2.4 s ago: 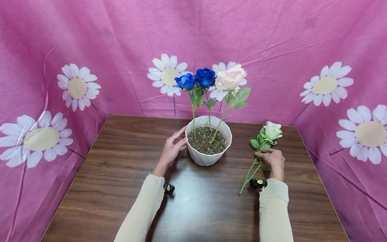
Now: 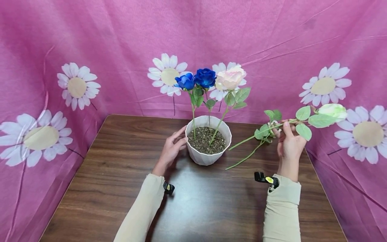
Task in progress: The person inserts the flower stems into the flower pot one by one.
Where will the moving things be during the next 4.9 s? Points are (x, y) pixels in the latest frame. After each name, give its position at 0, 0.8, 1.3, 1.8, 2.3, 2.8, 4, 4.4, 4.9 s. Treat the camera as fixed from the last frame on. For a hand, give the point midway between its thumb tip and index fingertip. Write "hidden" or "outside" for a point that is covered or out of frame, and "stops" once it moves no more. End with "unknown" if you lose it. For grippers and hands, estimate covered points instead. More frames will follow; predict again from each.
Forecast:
light green rose: (285, 123) (295, 109) (275, 110) (267, 107) (254, 107) (244, 107) (228, 108) stops
right hand: (294, 120) (303, 105) (279, 107) (267, 105) (254, 106) (244, 106) (227, 110) (226, 110) (230, 110)

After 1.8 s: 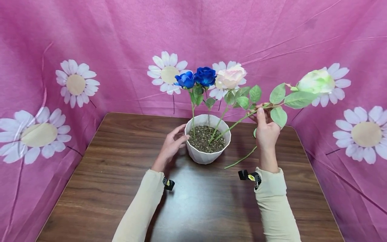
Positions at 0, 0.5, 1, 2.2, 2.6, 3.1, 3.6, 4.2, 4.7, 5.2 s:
light green rose: (267, 107) (254, 107) (244, 106) (228, 107) (227, 107) (229, 106) (226, 105) stops
right hand: (267, 105) (254, 105) (243, 105) (227, 109) (226, 109) (230, 109) (227, 110) (249, 120) (259, 128) (265, 139)

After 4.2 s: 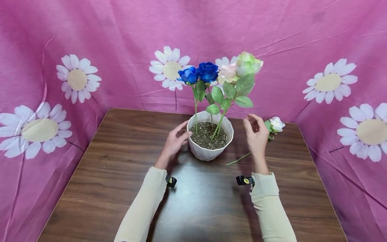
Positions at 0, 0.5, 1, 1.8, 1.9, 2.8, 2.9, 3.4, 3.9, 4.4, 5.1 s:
white rose: (249, 153) (249, 153) (249, 153) (262, 142) (262, 141) (267, 142) (267, 142) (270, 141) (278, 138) (285, 134) (295, 124)
right hand: (252, 117) (262, 126) (268, 136) (262, 143) (261, 143) (267, 145) (267, 144) (272, 144) (275, 139) (280, 135) (288, 124)

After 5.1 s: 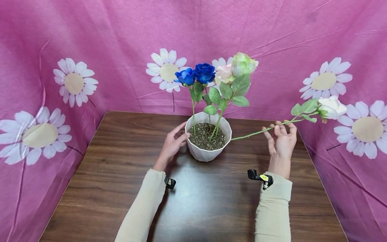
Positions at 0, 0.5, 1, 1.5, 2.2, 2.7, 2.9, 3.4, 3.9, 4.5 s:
white rose: (289, 122) (294, 117) (289, 111) (269, 109) (241, 113) (230, 113) (226, 112) (218, 108) (205, 103) (201, 104)
right hand: (286, 123) (293, 118) (284, 112) (263, 112) (234, 119) (225, 119) (222, 117) (212, 115) (205, 112) (202, 111)

